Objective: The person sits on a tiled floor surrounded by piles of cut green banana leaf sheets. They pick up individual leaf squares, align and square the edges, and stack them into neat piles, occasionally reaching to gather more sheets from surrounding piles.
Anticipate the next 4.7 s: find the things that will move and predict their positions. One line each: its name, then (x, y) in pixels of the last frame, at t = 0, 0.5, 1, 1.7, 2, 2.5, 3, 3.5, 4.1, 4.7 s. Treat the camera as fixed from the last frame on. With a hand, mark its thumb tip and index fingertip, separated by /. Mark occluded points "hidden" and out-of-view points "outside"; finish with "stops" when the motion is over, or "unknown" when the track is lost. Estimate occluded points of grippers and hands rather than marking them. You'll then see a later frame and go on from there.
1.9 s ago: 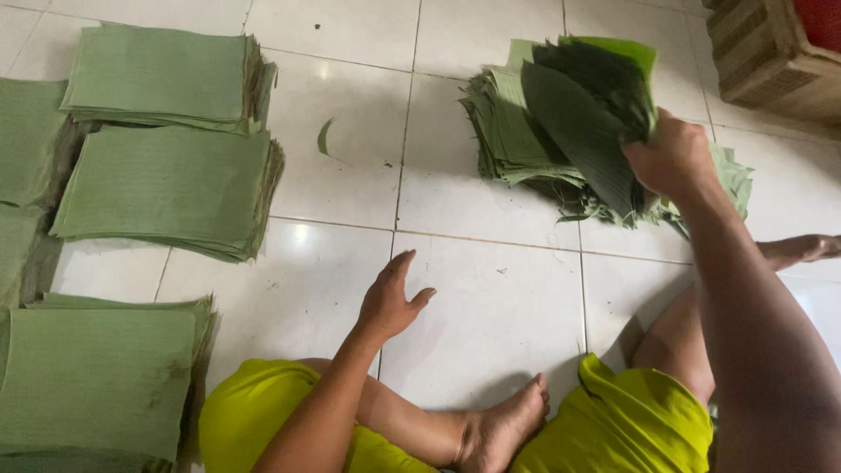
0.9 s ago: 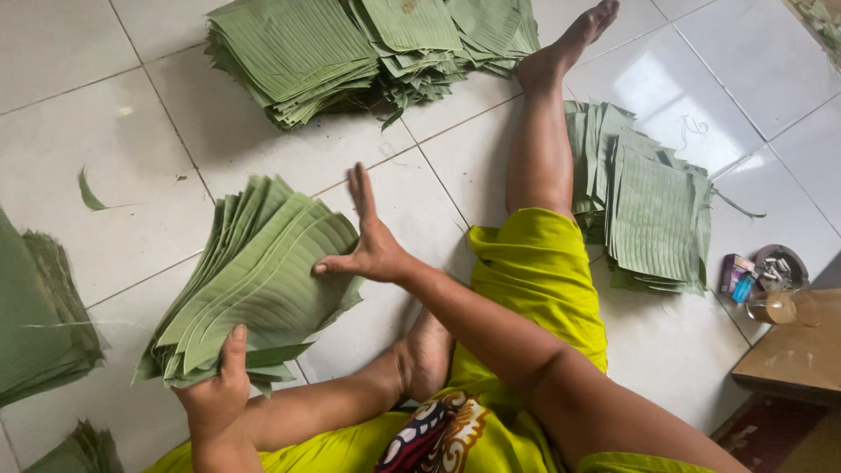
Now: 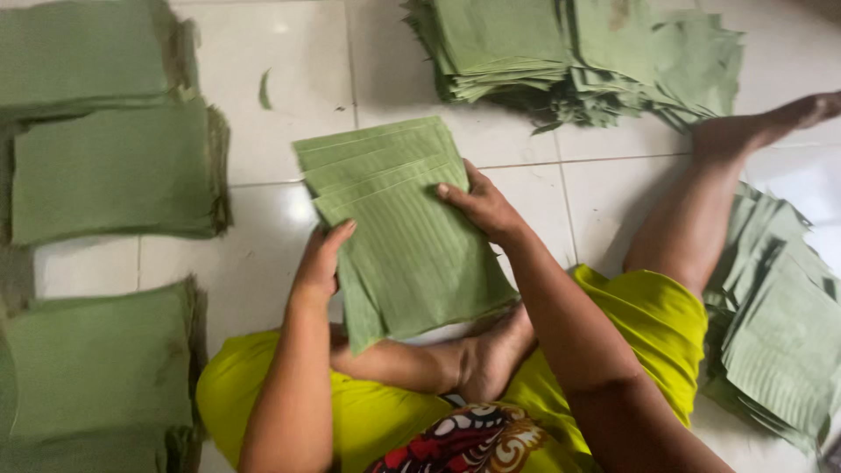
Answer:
thick bundle of banana leaf sheets: (401, 230) (419, 240) (377, 179) (319, 174) (319, 180) (339, 172) (335, 187) (364, 158) (347, 180) (328, 186)
banana leaf sheet: hidden hidden hidden hidden hidden (455, 91) (491, 204) (454, 225) stops
left hand: (349, 224)/(353, 212) (386, 234)/(380, 228) (351, 210)/(317, 176) (313, 204)/(300, 185) (317, 205)/(297, 184) (311, 196)/(304, 187) (310, 211)/(297, 186) (322, 191)/(298, 169) (323, 197)/(307, 177) (323, 200)/(303, 177)
right hand: (442, 188)/(442, 169) (437, 222)/(438, 218) (400, 197)/(400, 175) (330, 161)/(310, 127) (309, 173)/(307, 162) (547, 1)/outside (491, 233)/(539, 183) (408, 181)/(411, 160) (375, 188)/(377, 131) (336, 186)/(326, 168)

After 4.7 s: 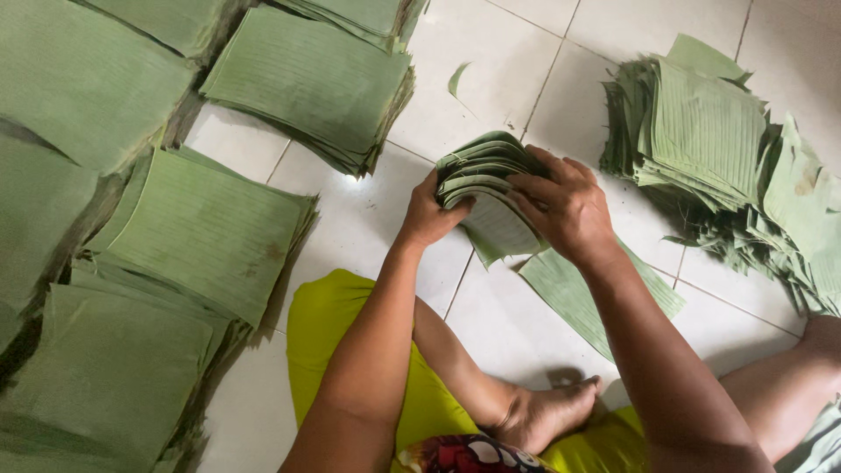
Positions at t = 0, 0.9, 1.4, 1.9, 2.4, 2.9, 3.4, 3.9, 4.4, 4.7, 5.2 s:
thick bundle of banana leaf sheets: (493, 191) (498, 193) (505, 203) (499, 209) (498, 204) (492, 203) (493, 212) (505, 199) (491, 204) (494, 206) (512, 200)
few banana leaf sheets: hidden hidden (536, 149) (736, 213) (618, 281) (618, 281) (618, 281) hidden hidden hidden hidden
few banana leaf sheets: hidden hidden hidden hidden hidden hidden (640, 182) (614, 290) stops
left hand: (471, 198)/(466, 169) (472, 201)/(464, 166) (471, 202)/(457, 152) (462, 197)/(462, 185) (458, 200)/(459, 184) (467, 205)/(462, 169) (466, 199)/(465, 179) (464, 198)/(464, 178) (466, 206)/(461, 169) (468, 206)/(465, 169) (466, 195)/(464, 182)
right hand: (512, 197)/(514, 177) (509, 150)/(508, 136) (577, 122)/(580, 127) (797, 281)/(784, 281) (660, 290)/(672, 276) (514, 204)/(518, 182) (752, 174)/(755, 180) (692, 326)/(715, 324) (524, 180)/(524, 161) (527, 164)/(529, 163) outside

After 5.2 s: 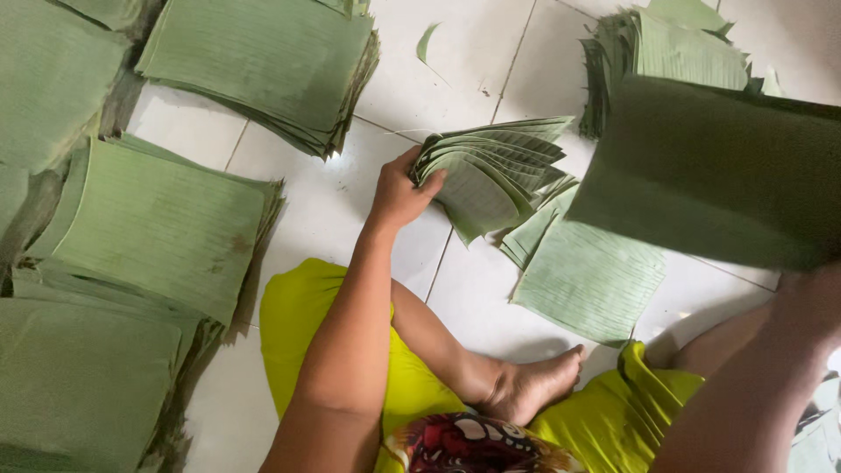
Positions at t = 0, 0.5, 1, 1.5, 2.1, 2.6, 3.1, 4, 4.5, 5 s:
thick bundle of banana leaf sheets: (489, 173) (489, 171) (476, 175) (483, 185) (482, 176) (473, 179) (479, 195) (479, 166) (485, 176) (485, 175)
few banana leaf sheets: (710, 171) (580, 269) (580, 269) (580, 269) (580, 269) hidden hidden hidden hidden hidden
few banana leaf sheets: hidden hidden hidden (536, 122) (708, 241) (605, 257) stops
left hand: (441, 171)/(438, 157) (440, 174)/(437, 156) (448, 177)/(430, 132) (447, 180)/(440, 139) (436, 173)/(434, 167) (428, 178)/(429, 165) (428, 191)/(429, 176) (428, 168)/(423, 170) (447, 182)/(442, 159) (448, 175)/(445, 166)
right hand: (818, 234)/(821, 225) (623, 201)/(628, 183) (514, 132)/(512, 133) (631, 83)/(623, 100) (752, 305)/(786, 305) (554, 163)/(561, 144) (506, 113)/(513, 88) (507, 218)/(513, 167) (496, 185)/(500, 170) (497, 189)/(499, 179)

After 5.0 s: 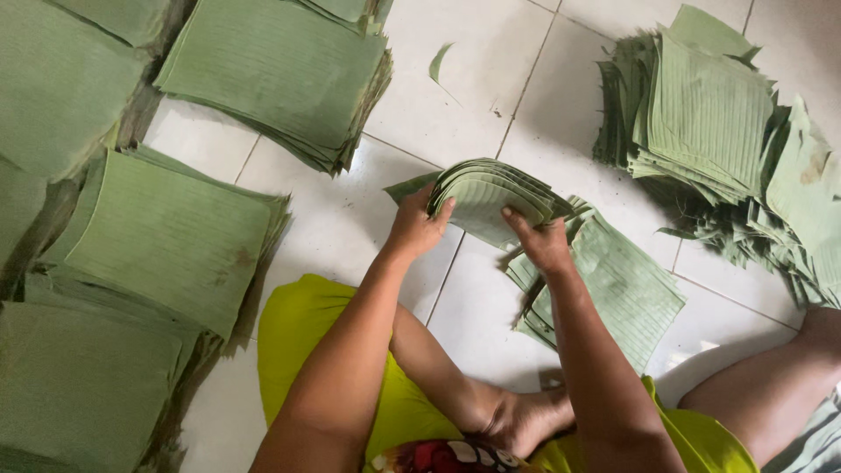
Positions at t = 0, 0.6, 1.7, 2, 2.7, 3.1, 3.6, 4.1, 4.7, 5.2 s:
thick bundle of banana leaf sheets: (493, 197) (508, 216) (655, 354) (583, 357) (639, 351) (565, 347) (544, 224) (515, 218) (513, 222) (509, 225)
banana leaf sheet: hidden hidden (421, 182) (119, 309) (112, 358) (83, 388) stops
left hand: (455, 197)/(453, 187) (457, 206)/(456, 197) (356, 187)/(353, 183) (49, 361)/(29, 358) (70, 386)/outside (429, 278)/(477, 272) (495, 223)/(497, 200) (478, 224)/(477, 212) (489, 229)/(488, 201) (494, 238)/(492, 202)
right hand: (505, 212)/(507, 201) (514, 237)/(545, 198) (534, 322)/(536, 292) (340, 362)/(323, 333) (375, 373)/(353, 337) (607, 336)/(620, 301) (567, 249)/(584, 212) (539, 232)/(555, 204) (522, 221)/(524, 197) (526, 212)/(526, 211)

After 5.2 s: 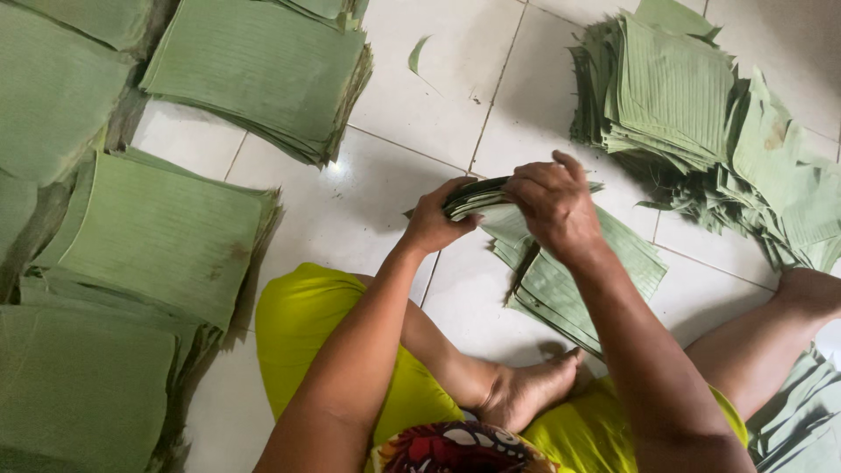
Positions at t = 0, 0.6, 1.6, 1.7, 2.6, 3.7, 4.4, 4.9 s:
thick bundle of banana leaf sheets: (493, 204) (509, 199) (392, 123) (422, 131) (461, 195) (488, 199) (458, 161) (87, 334)
thin stack of banana leaf sheets: hidden (603, 187) (533, 167) stops
left hand: (480, 219)/(476, 185) (479, 216)/(476, 192) (349, 164)/(342, 139) (370, 159)/(366, 143) (424, 183)/(424, 171) (450, 206)/(457, 201) (396, 192)/(401, 159) (42, 390)/(24, 394)
right hand: (508, 189)/(508, 187) (665, 135)/(659, 139) (559, 208)/(598, 195) (519, 222)/(573, 185) (508, 187)/(512, 175) (535, 186)/(528, 181) (513, 230)/(515, 209) (531, 261)/(533, 251)

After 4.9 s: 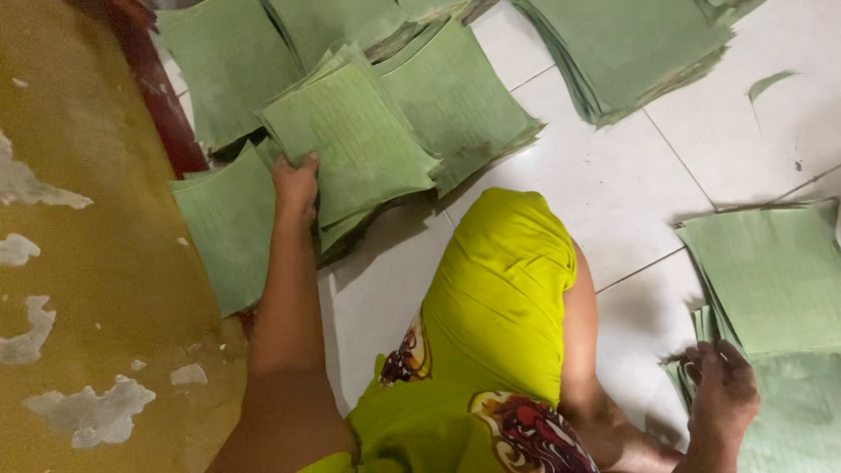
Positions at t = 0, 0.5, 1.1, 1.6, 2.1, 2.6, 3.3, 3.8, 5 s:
thick bundle of banana leaf sheets: (350, 138) (351, 159) (325, 155) (325, 155) (325, 155) (325, 155) (325, 155) (325, 155) hidden
thin stack of banana leaf sheets: (769, 276) (769, 276) (769, 276) (754, 265) (735, 271) (692, 295) (710, 328) (421, 170) (368, 188)
left hand: (312, 152)/(299, 147) (328, 176)/(320, 160) (478, 181)/(479, 161) (780, 308)/(828, 306) (779, 287)/(770, 286) (640, 260)/(665, 243) (652, 286)/(673, 276) (358, 170)/(357, 140) (550, 161)/(555, 135)
right hand: (709, 352)/(716, 346) (691, 361)/(701, 352) (699, 362)/(706, 351) (654, 349)/(665, 339) (668, 349)/(713, 342) (663, 315)/(688, 302) (725, 361)/(725, 341) (648, 361)/(645, 335) (705, 388)/(720, 373)

